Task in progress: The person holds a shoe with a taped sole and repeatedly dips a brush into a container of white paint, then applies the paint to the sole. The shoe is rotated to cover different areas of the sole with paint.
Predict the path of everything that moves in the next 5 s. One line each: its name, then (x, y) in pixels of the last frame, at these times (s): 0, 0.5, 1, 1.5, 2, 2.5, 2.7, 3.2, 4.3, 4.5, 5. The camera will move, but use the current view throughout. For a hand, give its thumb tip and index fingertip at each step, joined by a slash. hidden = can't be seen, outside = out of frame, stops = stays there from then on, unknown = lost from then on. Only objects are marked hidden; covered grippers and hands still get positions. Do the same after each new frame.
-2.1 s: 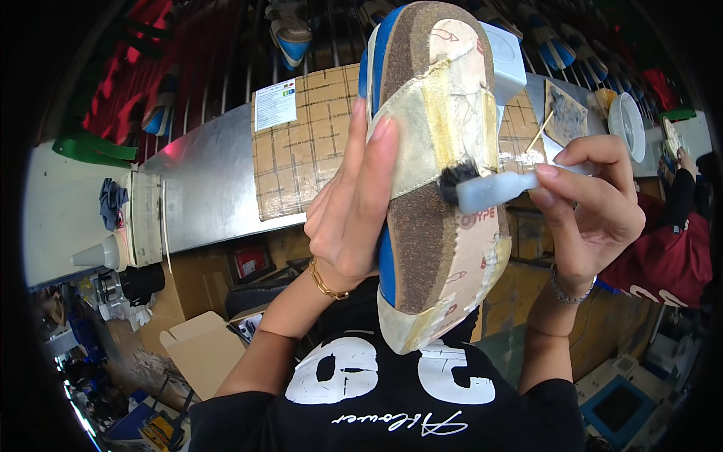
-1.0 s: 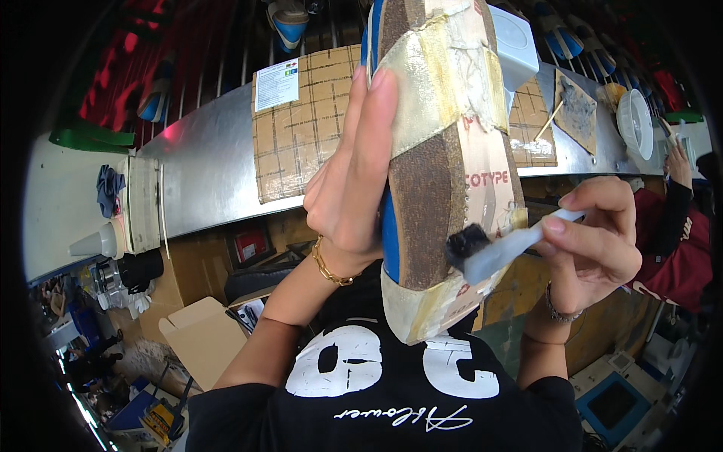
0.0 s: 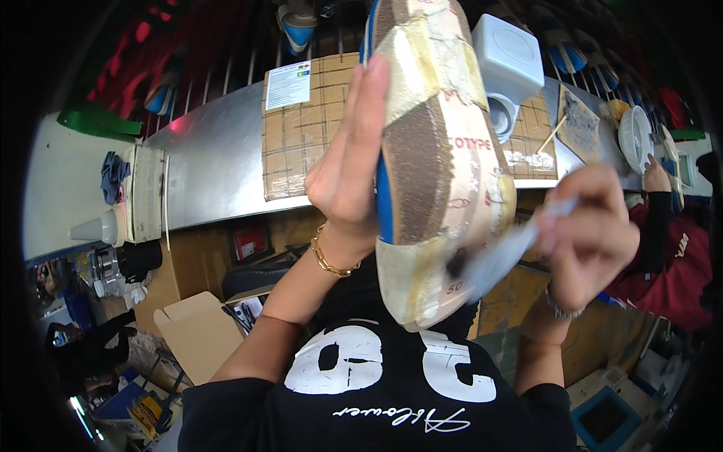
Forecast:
cork-soled cream sandal on blue last: (438, 153) (414, 141) (428, 153) (432, 169) (424, 158) (412, 158) (403, 160) (387, 170) (333, 122) (325, 147) (397, 166)
white-handled brush with black bristles: (505, 251) (460, 210) (483, 228) (471, 283) (472, 261) (462, 306) (459, 310) (460, 272) (524, 133) (506, 123) (543, 110)
left hand: (416, 125)/(365, 55) (407, 104)/(332, 40) (411, 115)/(356, 45) (412, 124)/(369, 44) (410, 128)/(358, 45) (394, 126)/(364, 52) (400, 126)/(368, 56) (400, 134)/(367, 64) (220, 145)/(289, 83) (236, 109)/(349, 80) (323, 122)/(394, 120)
right hand: (520, 217)/(538, 185) (497, 222)/(506, 193) (502, 230)/(516, 209) (491, 268)/(496, 257) (489, 275)/(504, 244) (477, 291)/(476, 279) (476, 281)/(479, 276) (482, 265)/(495, 255) (537, 144)/(538, 137) (524, 137)/(526, 131) (561, 132)/(567, 118)

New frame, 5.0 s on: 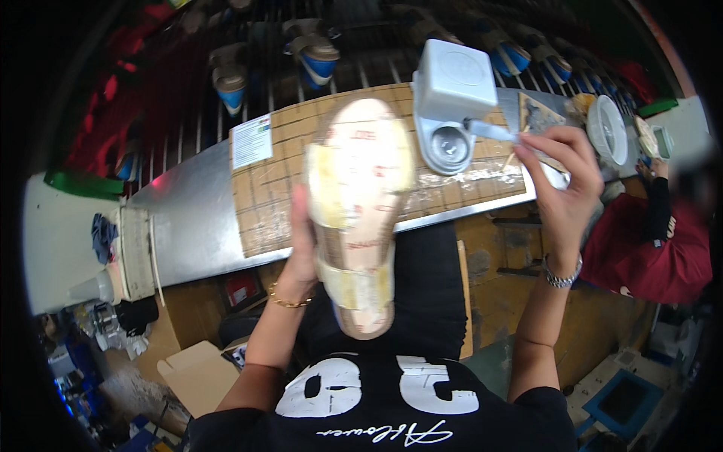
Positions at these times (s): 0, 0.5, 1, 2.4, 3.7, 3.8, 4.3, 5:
cork-soled cream sandal on blue last: (358, 215) (409, 229) (414, 237) (367, 238) (356, 252) (356, 252) (333, 250) (282, 248)
white-handled brush with black bristles: (497, 133) (455, 181) (467, 222) (420, 205) (435, 273) (436, 278) (440, 312) (424, 322)
left hand: (282, 185)/(352, 166) (339, 250)/(416, 208) (352, 283)/(417, 212) (277, 163)/(389, 130) (267, 171)/(389, 133) (268, 171)/(389, 134) (237, 174)/(351, 131) (198, 190)/(296, 123)
right hand: (519, 152)/(523, 136) (497, 193)/(502, 168) (503, 224)/(512, 199) (456, 217)/(460, 193) (463, 273)/(459, 246) (463, 277)/(459, 250) (463, 307)/(464, 272) (445, 305)/(442, 295)

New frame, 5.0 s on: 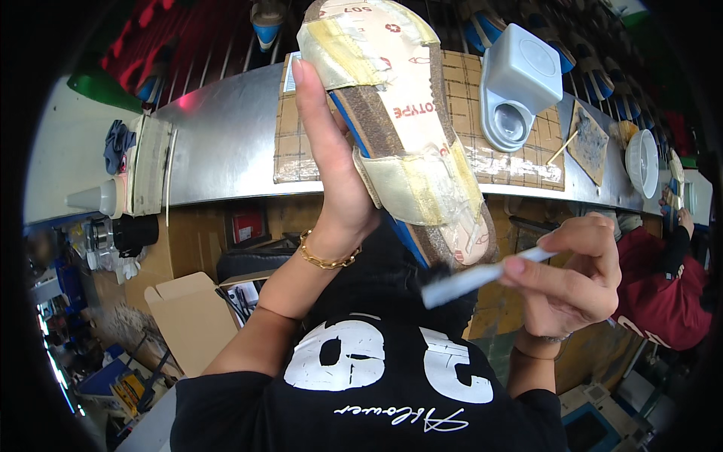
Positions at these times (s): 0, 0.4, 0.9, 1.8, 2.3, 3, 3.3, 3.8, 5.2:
cork-soled cream sandal on blue last: (401, 133) (397, 138) (413, 157) (412, 153) (185, 68) (178, 58) stops
white-handled brush with black bristles: (480, 277) (472, 292) (478, 306) (482, 38) (555, 127) (544, 151) (535, 165) (526, 131) (545, 144)
cork-soled cream sandal on blue last: (268, 24) (268, 24) (268, 24) (268, 24) (268, 24) (268, 24) outside (327, 55) (465, 202)
left hand: (273, 73)/(388, 47) (280, 58)/(404, 35) (332, 47)/(437, 44) (338, 72)/(421, 84) (152, 80)/(199, 48) outside/(226, 7) (246, 11)/(247, 6) (264, 66)/(314, 37) (463, 195)/(433, 120)
right hand: (499, 265)/(512, 248) (500, 273)/(509, 260) (493, 269)/(501, 258) (515, 73)/(514, 61) (555, 142)/(555, 137) (540, 167)/(534, 159) (532, 176)/(528, 163) (546, 148)/(550, 140) (575, 168)/(587, 147)

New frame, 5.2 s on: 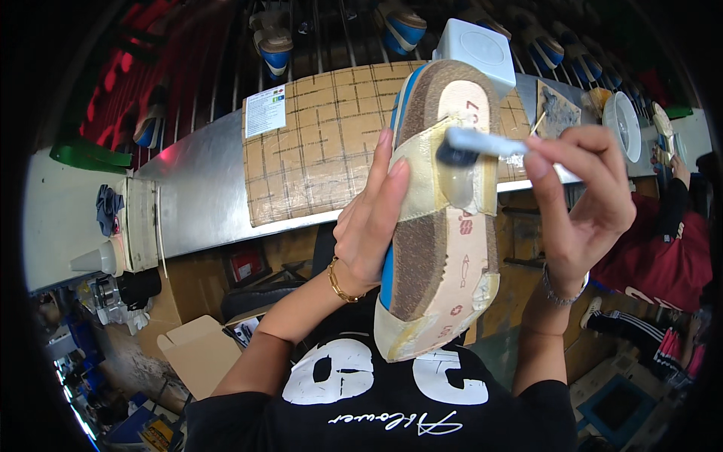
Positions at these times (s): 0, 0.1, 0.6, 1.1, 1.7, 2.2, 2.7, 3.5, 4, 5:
white-handled brush with black bristles: (488, 145) (496, 126) (509, 165) (501, 213) (476, 181) (482, 195) (475, 263) (439, 241) (451, 268) (444, 269)
cork-soled cream sandal on blue last: (438, 212) (444, 214) (444, 217) (440, 214) (413, 188) (411, 191) (401, 191) (386, 172) (390, 183) (380, 181)
left hand: (425, 210)/(380, 143) (421, 211)/(378, 143) (410, 213)/(378, 144) (400, 206)/(380, 137) (393, 189)/(319, 123) (384, 188)/(330, 108) (411, 161)/(312, 105) (395, 134)/(310, 90) (391, 134)/(304, 86) (379, 139)/(307, 79)
right hand: (528, 161)/(536, 136) (543, 151)/(550, 123) (547, 172)/(553, 145) (537, 214)/(536, 184) (514, 197)/(523, 168) (516, 201)/(523, 174) (491, 255)/(505, 236) (478, 244)/(485, 217) (472, 263)/(481, 243) (468, 280)/(472, 269)

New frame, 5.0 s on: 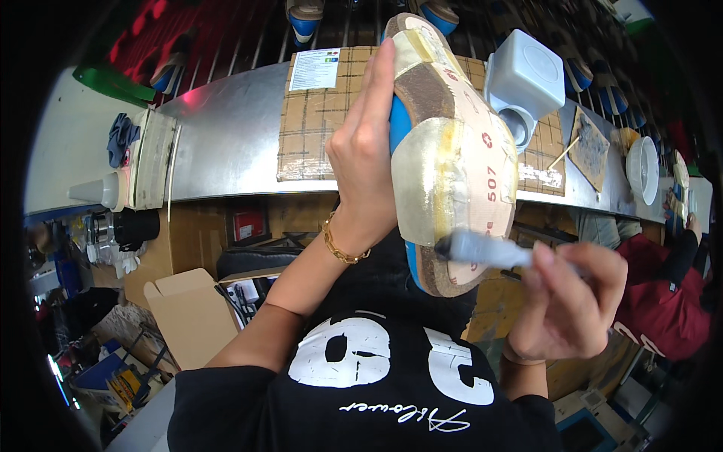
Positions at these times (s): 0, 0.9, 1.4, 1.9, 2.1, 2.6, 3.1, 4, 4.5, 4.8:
white-handled brush with black bristles: (495, 251) (463, 276) (479, 291) (570, 145) (526, 141) (532, 142) (519, 169) (532, 198) (526, 215) (534, 135)
cork-soled cream sandal on blue last: (450, 156) (416, 164) (403, 180) (355, 135) (354, 139) (368, 150) (481, 177) (496, 189) (493, 197) (485, 195)
left hand: (442, 120)/(393, 44) (429, 133)/(407, 68) (420, 124)/(402, 65) (332, 149)/(339, 95) (254, 95)/(359, 68) (302, 94)/(391, 90) (430, 135)/(486, 142) (457, 162)/(502, 166) (455, 110)/(518, 148) (426, 83)/(504, 116)
right hand: (509, 266)/(527, 252) (485, 264)/(502, 250) (495, 261)/(511, 245) (577, 174)/(573, 161) (541, 156)/(544, 151) (545, 152)/(538, 155) (546, 184)/(560, 163) (557, 205)/(572, 180) (552, 220)/(567, 199) (554, 175)/(567, 150)

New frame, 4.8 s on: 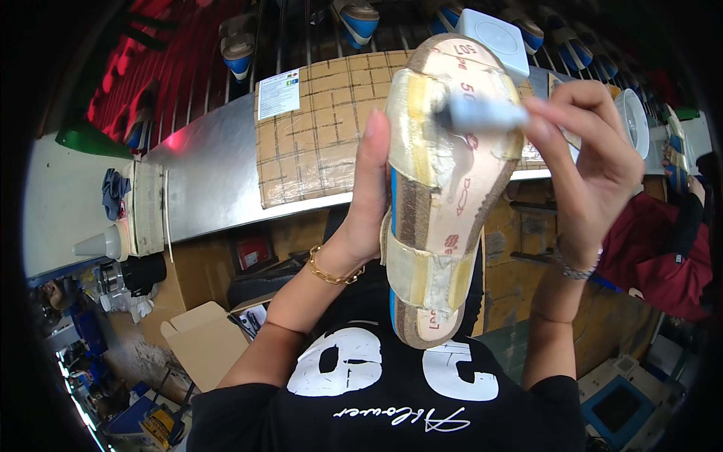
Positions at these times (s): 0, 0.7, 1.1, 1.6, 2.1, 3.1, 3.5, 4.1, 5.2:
white-handled brush with black bristles: (488, 115) (475, 162) (471, 212) (474, 233) (479, 304) (462, 219) (458, 248) (454, 282) (376, 112)
cork-soled cream sandal on blue last: (448, 190) (434, 181) (423, 180) (423, 181) (422, 184) (333, 140) (383, 150) (414, 175) (352, 162)
left hand: (353, 94)/(461, 103) (333, 88)/(453, 92) (308, 92)/(443, 87) (280, 109)/(433, 83) (275, 107)/(423, 70) (203, 142)/(270, 62) (262, 71)/(382, 48) (337, 55)/(446, 67) (263, 116)/(346, 106)
right hand: (520, 153)/(526, 124) (503, 166)/(516, 142) (501, 210)/(502, 182) (498, 232)/(497, 201) (503, 267)/(505, 246) (485, 235)/(497, 206) (475, 270)/(478, 249) (472, 270)/(474, 248) (441, 100)/(433, 81)

